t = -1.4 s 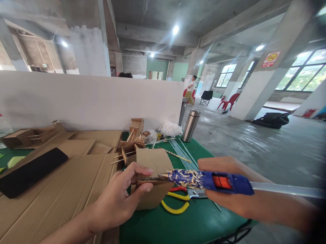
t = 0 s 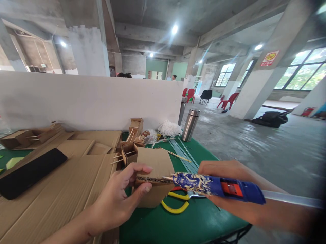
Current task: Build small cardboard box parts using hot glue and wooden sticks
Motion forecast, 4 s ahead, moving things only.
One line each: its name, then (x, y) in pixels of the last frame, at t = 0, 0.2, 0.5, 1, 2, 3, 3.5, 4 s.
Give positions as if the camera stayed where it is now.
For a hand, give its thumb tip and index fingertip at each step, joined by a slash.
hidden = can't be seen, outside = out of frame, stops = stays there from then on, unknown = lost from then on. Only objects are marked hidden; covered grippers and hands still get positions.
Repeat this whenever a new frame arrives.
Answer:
blue hot glue gun: (216, 186) (216, 190) (212, 192) (208, 193) (214, 193) (221, 191) (227, 191) (231, 192)
right hand: (203, 195)/(208, 197) (202, 198)/(207, 197) (198, 202)/(196, 196) (193, 205)/(203, 200) (198, 198)/(212, 200) (205, 195)/(226, 199) (212, 194)/(234, 204) (214, 193)/(232, 202)

